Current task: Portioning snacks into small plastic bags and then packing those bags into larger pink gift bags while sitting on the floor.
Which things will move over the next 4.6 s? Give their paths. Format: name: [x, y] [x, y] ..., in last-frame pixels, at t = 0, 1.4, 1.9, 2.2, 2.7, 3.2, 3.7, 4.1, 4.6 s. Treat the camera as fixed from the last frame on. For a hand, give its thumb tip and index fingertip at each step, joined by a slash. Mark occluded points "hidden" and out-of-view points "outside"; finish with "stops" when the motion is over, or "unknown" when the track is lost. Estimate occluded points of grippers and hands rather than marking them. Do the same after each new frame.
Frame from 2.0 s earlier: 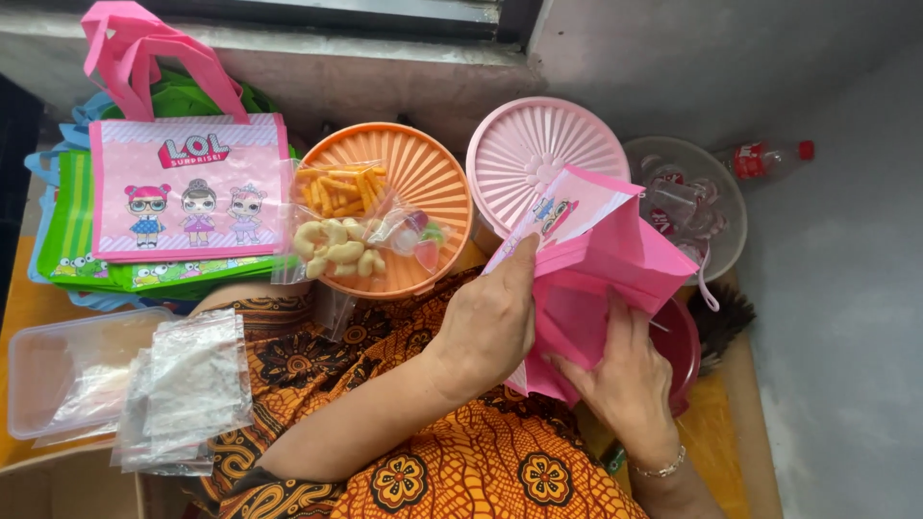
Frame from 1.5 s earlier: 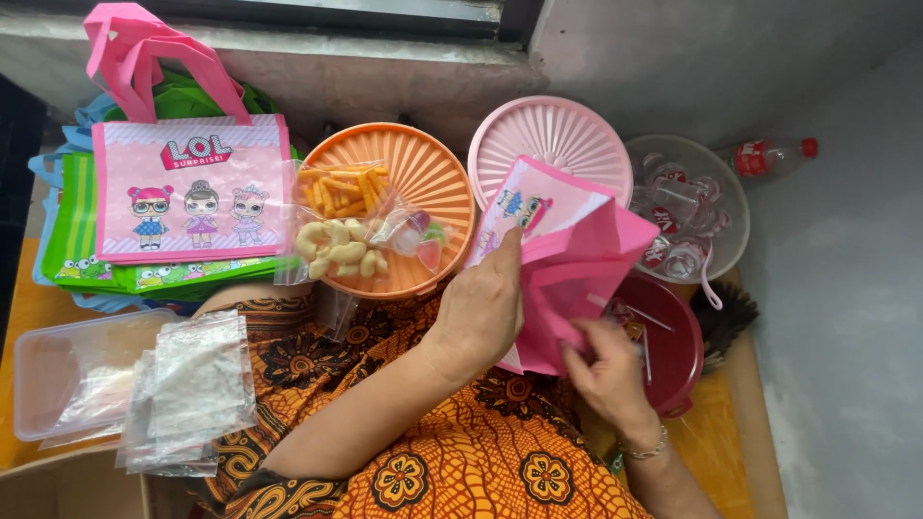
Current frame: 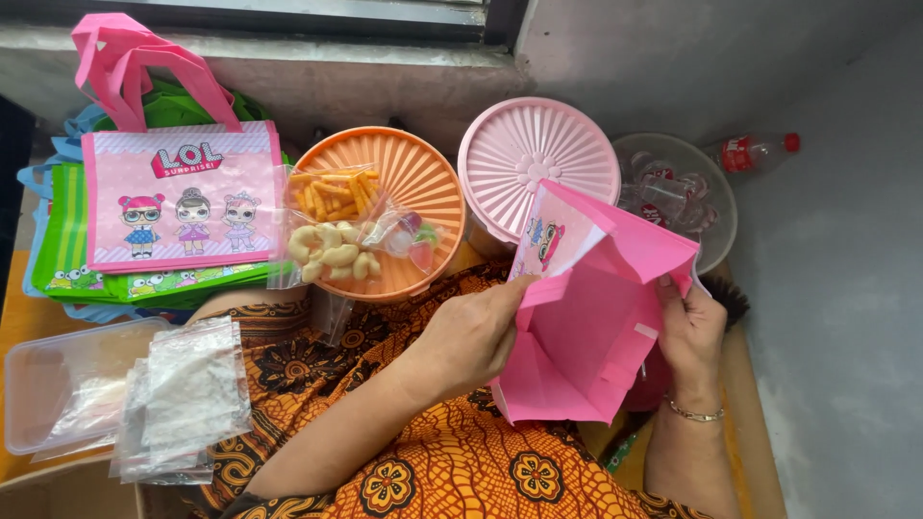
pink LOL gift bag: [591, 303] [528, 298] [562, 292] [535, 303] [521, 308] [553, 278] [523, 190] [526, 198] [764, 212]
dark feather duster: [721, 310] [721, 310] [721, 310] [721, 310] [714, 337] [825, 337] [610, 300] [572, 355] [610, 409]
left hand: [509, 319]/[536, 273] [569, 272]/[582, 272] [532, 258]/[553, 239] [526, 285]/[539, 272] [588, 290]/[559, 278] [620, 171]/[588, 181] [588, 41]/[581, 54] [643, 218]/[651, 174] [658, 348]/[679, 334]
right hand: [666, 278]/[651, 304] [605, 312]/[604, 287] [650, 271]/[633, 249] [607, 336]/[628, 272] [653, 405]/[660, 404] [733, 401]/[718, 397] [636, 417]/[640, 396] [582, 381]/[587, 362] [631, 342]/[626, 330]

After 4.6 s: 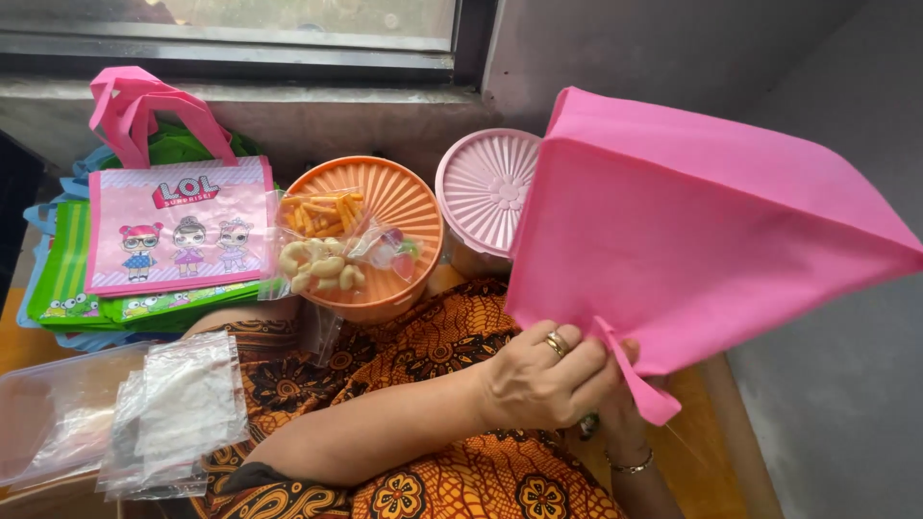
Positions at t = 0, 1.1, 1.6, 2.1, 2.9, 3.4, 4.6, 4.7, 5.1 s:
pink LOL gift bag: [685, 231] [543, 252] [441, 328] [399, 351] [292, 370] [288, 381] [283, 365] [277, 368] [270, 375]
dark feather duster: [587, 424] [593, 374] [684, 376] [680, 376] [668, 356] stops
packet of colorful candies: [389, 249] [389, 249] [389, 249] [389, 249] [389, 249] [389, 249] [389, 249] [389, 249] [319, 271]
left hand: [615, 354]/[630, 340] [535, 342]/[536, 283] [390, 347]/[372, 344] [325, 393]/[293, 417] [228, 369]/[202, 414] [171, 403]/[156, 386] [238, 443]/[174, 356] [241, 453]/[171, 362] [245, 490]/[156, 377]
right hand: [606, 363]/[601, 352] [609, 387]/[607, 367] [796, 499]/[781, 479] [664, 433]/[665, 458] [432, 296]/[429, 288] [380, 342]/[390, 320] [385, 302]/[397, 300] [379, 273]/[390, 261] [373, 273]/[382, 256]

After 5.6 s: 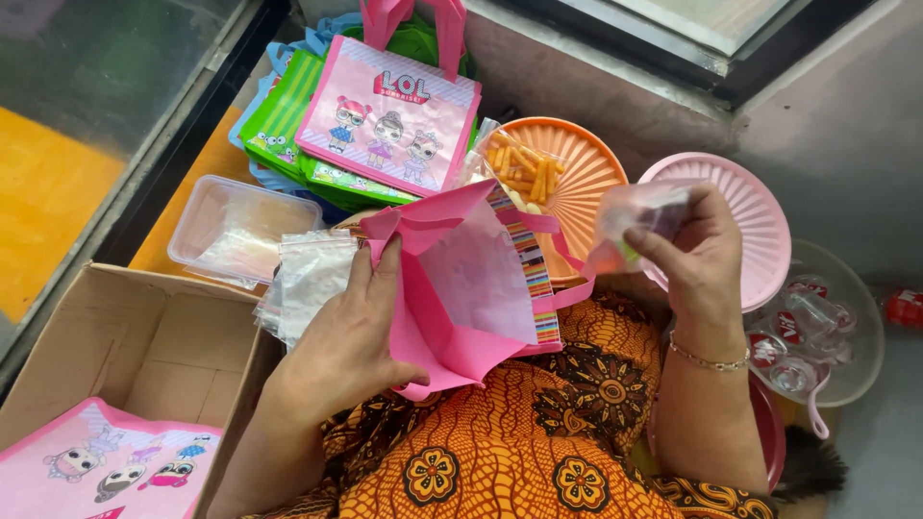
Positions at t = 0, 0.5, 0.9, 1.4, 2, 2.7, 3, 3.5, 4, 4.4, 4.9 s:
pink LOL gift bag: [461, 288] [445, 291] [429, 282] [431, 284] [434, 294] [444, 290] [441, 294] [439, 298] [441, 304] stops
packet of colorful candies: [639, 223] [442, 265] [416, 270] [411, 281] [419, 286] stops
packet of pale puffed snacks: [505, 198] [505, 198] [505, 198] [505, 198] [505, 198] [509, 193] [506, 242] [427, 310] [449, 322] [467, 332] [465, 326]
left hand: [420, 381]/[397, 234] [417, 374]/[389, 237] [414, 361]/[375, 232] [404, 347]/[372, 235] [407, 376]/[373, 254] [411, 382]/[377, 251] [414, 382]/[381, 249] [415, 376]/[372, 247] [414, 380]/[370, 256] [413, 372]/[365, 252] [423, 377]/[386, 254]
right hand: [630, 242]/[663, 198] [443, 286]/[447, 256] [411, 249]/[433, 262] [422, 268]/[436, 276] [435, 292]/[450, 272] [518, 211]/[535, 185] [501, 273]/[536, 213] [464, 339]/[473, 332] [399, 312]/[401, 288] [485, 354]/[499, 333] [475, 343]/[485, 310]

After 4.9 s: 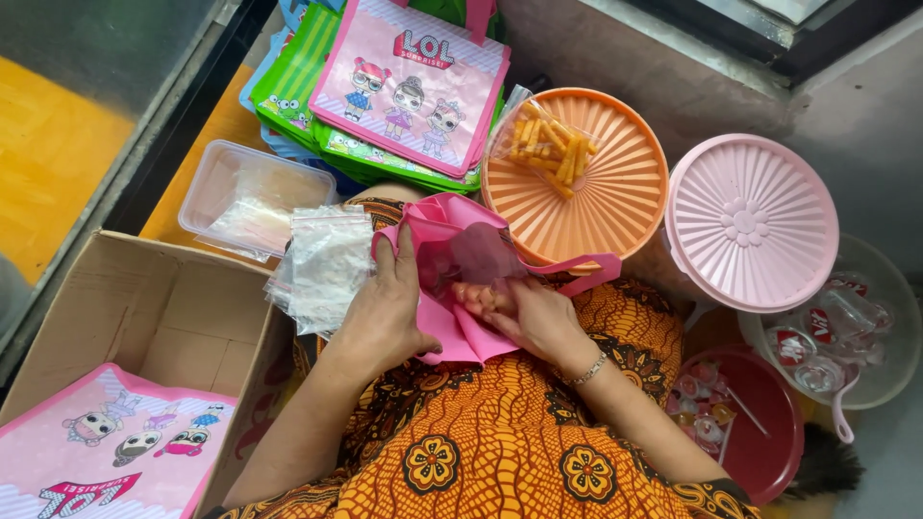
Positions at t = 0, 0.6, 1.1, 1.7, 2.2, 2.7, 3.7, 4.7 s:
pink LOL gift bag: [461, 281] [468, 278] [465, 278] [467, 280] [465, 276] [489, 281] [485, 283] [477, 277]
packet of pale puffed snacks: [482, 298] [502, 281] stops
packet of orange snack sticks: [548, 146] [545, 139] [513, 225] [436, 297] [453, 295] [458, 284] stops
left hand: [437, 353]/[403, 223] [437, 352]/[402, 222] [432, 351]/[397, 218] [436, 358]/[406, 230] [415, 308]/[422, 234] [413, 312]/[430, 267] [410, 311]/[422, 264] [409, 310]/[420, 268]
right hand: [492, 319]/[504, 285] [546, 175]/[579, 121] [521, 283]/[521, 221] [444, 302]/[430, 274] [475, 330]/[473, 281] [867, 347]/[871, 343] [820, 345]/[859, 344] [901, 334]/[899, 365]

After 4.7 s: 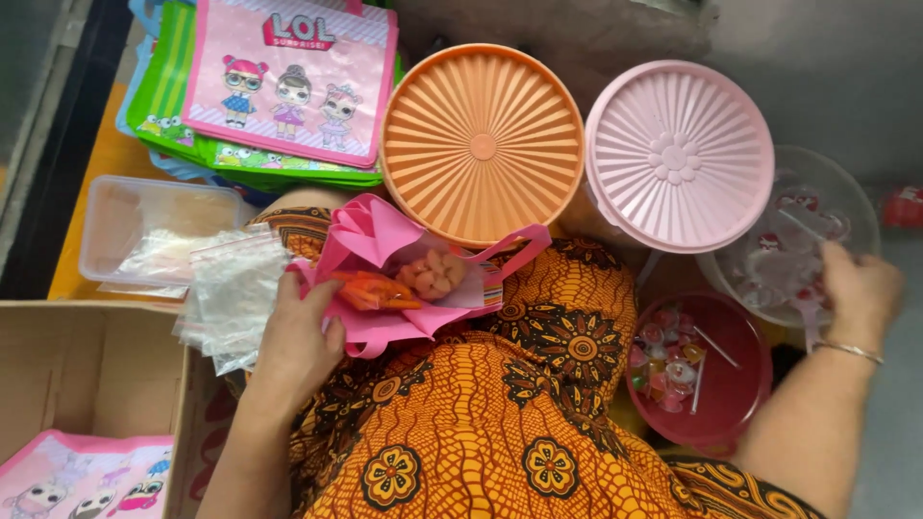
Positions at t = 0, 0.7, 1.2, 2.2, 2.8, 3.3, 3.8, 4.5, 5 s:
pink LOL gift bag: [401, 277] [391, 282] [394, 281] [398, 278] [417, 276] [411, 275] [398, 238] [525, 81] [546, 88]
packet of pale puffed snacks: [430, 274] [430, 274] [430, 274] [430, 274] [430, 274] [426, 277] [431, 225] [567, 95] [563, 127]
packet of orange snack sticks: [375, 291] [375, 291] [375, 291] [375, 291] [375, 291] [383, 277] [341, 235] [503, 57] [509, 51]
clear sealed water cup: [816, 288] [461, 295] [408, 313] [408, 307] [420, 313] [413, 312] [382, 282] [486, 131] [499, 139]
left hand: [334, 325]/[338, 279] [375, 359]/[325, 285] [356, 350]/[334, 280] [386, 343]/[372, 286] [425, 329]/[410, 315] [426, 321]/[406, 308] [405, 303]/[383, 263] [483, 134]/[483, 115] [488, 128]/[500, 99]
right hand: [832, 248]/[835, 278] [463, 341]/[446, 239] [393, 327]/[399, 272] [398, 331]/[402, 295] [484, 292]/[508, 294] [447, 275]/[458, 281] [481, 218]/[483, 239] [605, 65]/[610, 72] [640, 77]/[639, 67]

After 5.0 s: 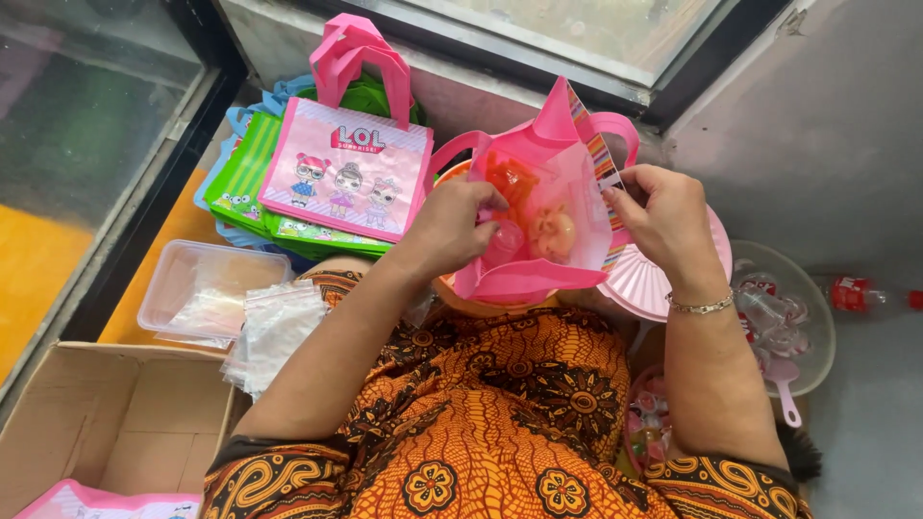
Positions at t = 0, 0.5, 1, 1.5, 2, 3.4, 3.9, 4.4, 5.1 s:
pink LOL gift bag: [538, 202] [531, 206] [510, 203] [518, 214] [505, 211] [490, 202] [492, 204] [511, 202] [521, 230]
packet of pale puffed snacks: [552, 231] [554, 230] [548, 243] [534, 244] hidden hidden hidden hidden hidden
packet of orange snack sticks: [511, 180] [509, 192] [500, 195] [518, 202] hidden hidden hidden hidden hidden
left hand: [493, 229]/[503, 208] [471, 186]/[480, 161] [455, 215]/[399, 179] [495, 209]/[505, 201] [514, 215]/[528, 209] [516, 218]/[522, 236] [508, 218]/[502, 252] [516, 198]/[528, 164] [517, 188]/[513, 181]
right hand: [610, 197]/[609, 190] [582, 195]/[585, 204] [573, 195]/[573, 210] [556, 195]/[554, 205] [530, 203]/[526, 210] [517, 216]/[515, 219] [505, 244]/[520, 213] [554, 183]/[542, 174] [559, 178]/[555, 161]

